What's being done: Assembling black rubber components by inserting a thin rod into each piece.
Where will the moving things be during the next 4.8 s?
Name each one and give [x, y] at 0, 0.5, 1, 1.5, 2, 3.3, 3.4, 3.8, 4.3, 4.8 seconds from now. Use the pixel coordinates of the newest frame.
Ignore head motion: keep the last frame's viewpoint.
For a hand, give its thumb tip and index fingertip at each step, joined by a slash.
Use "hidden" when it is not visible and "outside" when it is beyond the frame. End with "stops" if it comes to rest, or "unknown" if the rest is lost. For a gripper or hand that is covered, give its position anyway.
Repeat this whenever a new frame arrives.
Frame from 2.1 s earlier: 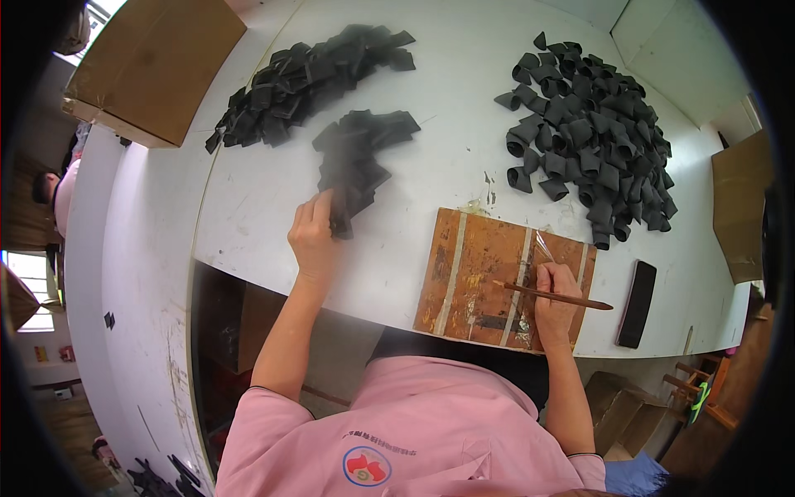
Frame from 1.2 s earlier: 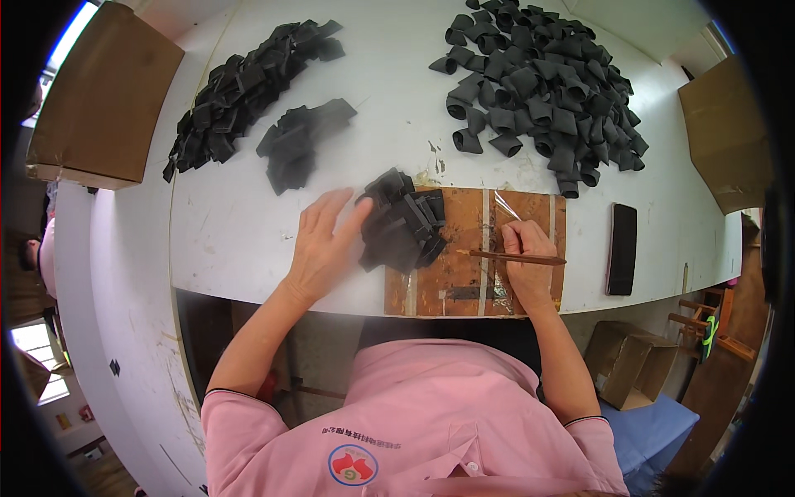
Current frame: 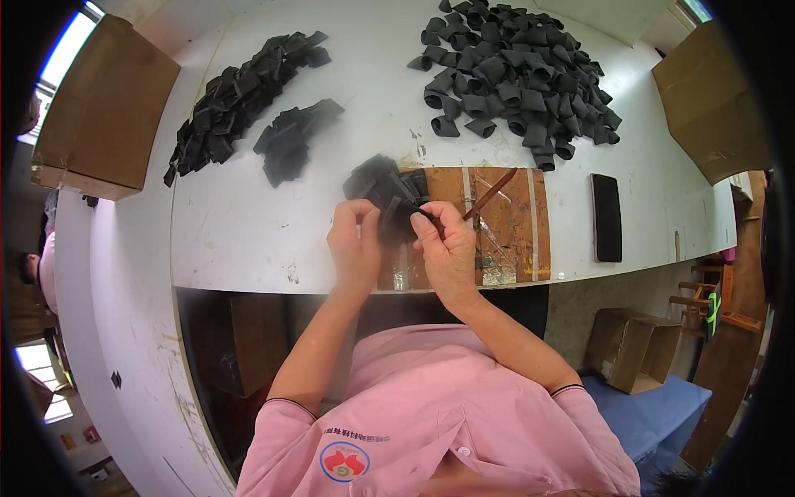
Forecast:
black rubber sleeve: [407, 221] [422, 244] [440, 270] [446, 248] [462, 247] [473, 196] [476, 184] [491, 189] [476, 188] [468, 181]
left hand: [373, 214]/[370, 212] [398, 232]/[406, 228] [426, 259]/[425, 261] [441, 260]/[438, 255] [449, 249]/[446, 233] [446, 191]/[449, 172] [450, 180]/[441, 156] [464, 178]/[467, 168] [444, 178]/[451, 161] [459, 189]/[464, 176]
right hand: [411, 222]/[416, 213] [436, 229]/[428, 224] [441, 255]/[435, 251] [454, 262]/[459, 252] [475, 255]/[468, 246] [479, 167]/[482, 202] [480, 163]/[486, 192] [472, 217]/[499, 172] [491, 199]/[504, 187] [476, 196]/[479, 181]

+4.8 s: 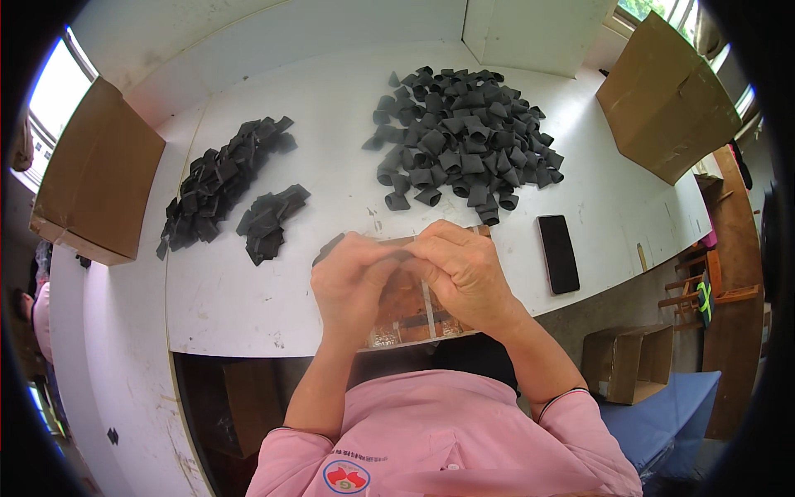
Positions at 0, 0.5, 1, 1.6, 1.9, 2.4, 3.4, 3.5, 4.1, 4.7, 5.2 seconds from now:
black rubber sleeve: [400, 255] [409, 254] [427, 250] [431, 259] [424, 257] [447, 293] [419, 316] [420, 320] [409, 330] [406, 330] [419, 361]
left hand: [395, 262]/[395, 251] [398, 258]/[404, 251] [406, 252]/[417, 239] [413, 266]/[411, 253] [406, 262]/[408, 253] [432, 317]/[429, 301] [396, 305]/[401, 304] [405, 306]/[408, 306] [401, 311]/[409, 321] [389, 322]/[395, 325] [396, 349]/[408, 334]
right hand: [408, 265]/[409, 253] [412, 263]/[420, 257] [421, 265]/[423, 244] [419, 269]/[421, 261] [416, 266]/[420, 263] [455, 294]/[433, 334] [438, 314]/[441, 308] [434, 317]/[436, 312] [425, 326]/[421, 313] [432, 337]/[438, 316] [434, 356]/[435, 352]

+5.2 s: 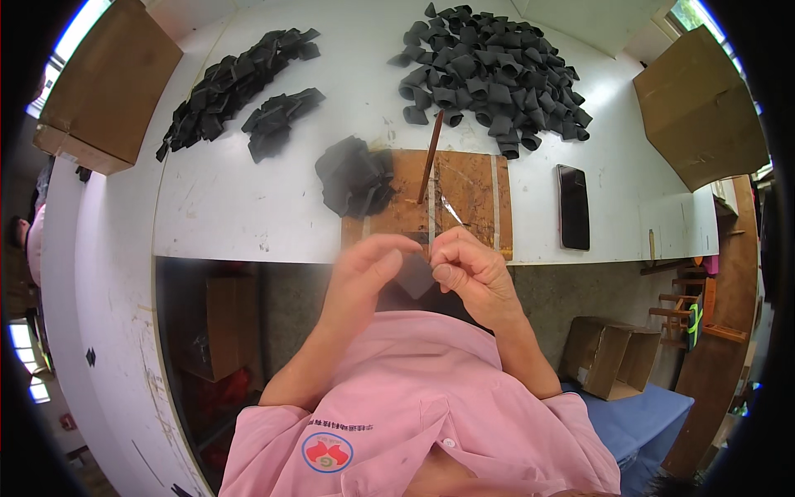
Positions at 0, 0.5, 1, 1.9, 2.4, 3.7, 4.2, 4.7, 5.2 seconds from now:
black rubber sleeve: [415, 275] [436, 312] [430, 306] [447, 272] [470, 255] [483, 205] [522, 184] stops
left hand: [393, 254]/[409, 242] [420, 309]/[425, 300] [429, 286]/[434, 298] [442, 262]/[443, 258] [453, 245]/[452, 226] [399, 219]/[392, 209] [314, 183]/[304, 166] [300, 162]/[303, 160] [397, 223]/[402, 210]
right hand: [433, 272]/[435, 268] [441, 296]/[440, 299] [449, 312]/[445, 304] [462, 259]/[457, 260] [480, 240]/[467, 247] [497, 187]/[487, 195] [469, 217]/[471, 204] [451, 226]/[450, 219] [438, 201]/[420, 206]

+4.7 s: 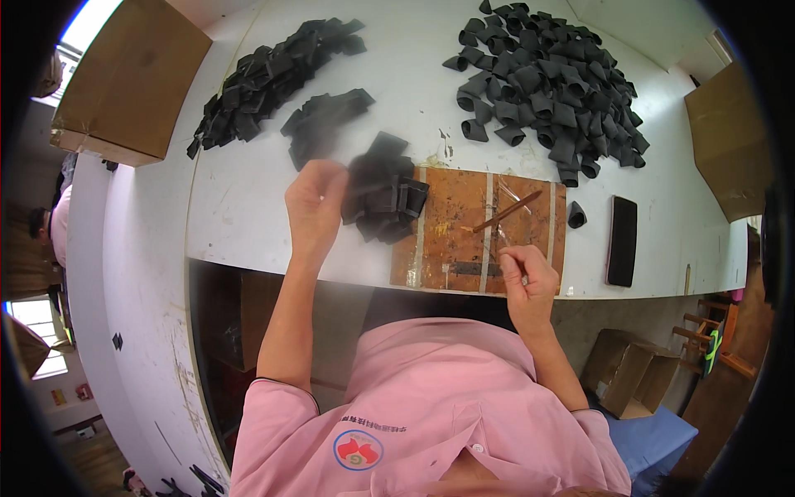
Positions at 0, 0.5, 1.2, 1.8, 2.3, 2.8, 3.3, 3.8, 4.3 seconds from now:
black rubber sleeve: hidden [484, 262] [476, 255] [482, 269] [501, 210] [522, 212] [520, 199] [514, 202] [494, 206]
left hand: [345, 181]/[349, 178] [454, 265]/[458, 247] [473, 270]/[469, 269] [465, 261]/[466, 242] [467, 190]/[491, 179] [496, 201]/[500, 184] [506, 204]/[512, 186] [485, 187]/[485, 169] [460, 196]/[471, 185]
right hand: [504, 260]/[503, 253] [498, 244]/[478, 246] [482, 271]/[493, 256] [499, 255]/[491, 266] [519, 173]/[509, 208] [503, 226]/[532, 185] [503, 214]/[517, 202] [500, 213]/[512, 195] [511, 222]/[519, 212]

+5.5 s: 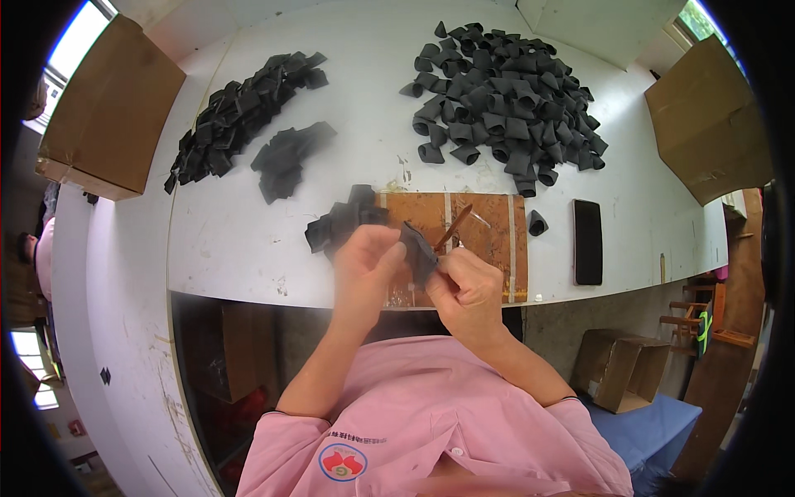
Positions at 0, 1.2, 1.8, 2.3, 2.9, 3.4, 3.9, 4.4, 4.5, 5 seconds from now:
black rubber sleeve: [419, 253] [435, 258] [436, 258] [457, 232] [469, 228] [447, 227] [450, 215] [464, 248] [456, 249] [446, 267]
left hand: [407, 248]/[400, 244] [433, 265]/[429, 267] [422, 266]/[421, 249] [423, 222]/[434, 202] [449, 212]/[455, 189] [418, 216]/[421, 215] [438, 216]/[439, 207] [460, 272]/[448, 246] [451, 268]/[443, 257] [435, 279]/[432, 278]
right hand: [430, 277]/[436, 270] [436, 277]/[445, 262] [451, 259]/[452, 251] [479, 204]/[472, 233] [456, 242]/[479, 205] [466, 235]/[475, 224] [461, 226]/[466, 215] [484, 258]/[473, 272] [472, 267]/[464, 275] [459, 281]/[466, 272]

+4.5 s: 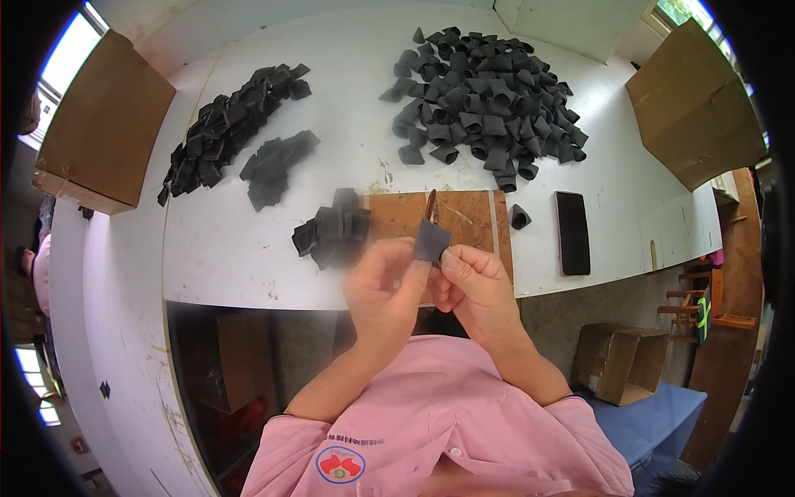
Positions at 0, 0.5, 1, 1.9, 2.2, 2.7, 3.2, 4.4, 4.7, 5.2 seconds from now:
black rubber sleeve: [431, 241] [423, 260] [431, 256] [404, 256] [442, 257] hidden hidden hidden hidden hidden
black rubber sleeve: hidden hidden hidden hidden hidden hidden [418, 272] [419, 252] [423, 268] [421, 218]
left hand: [427, 260]/[419, 250] [413, 272]/[409, 271] [415, 272]/[409, 255] [398, 251]/[397, 248] [384, 242]/[380, 236] [330, 184]/[323, 182] [402, 264]/[404, 267] [406, 259]/[403, 249] [415, 270]/[415, 253] [381, 216]/[396, 195]
right hand: [448, 257]/[441, 267] [437, 273]/[442, 263] [447, 266]/[453, 261] [441, 264]/[456, 245] [460, 243]/[461, 239] [457, 252]/[455, 246] [423, 276]/[419, 260] [432, 258]/[434, 248] [443, 259]/[432, 262] [433, 190]/[430, 215]

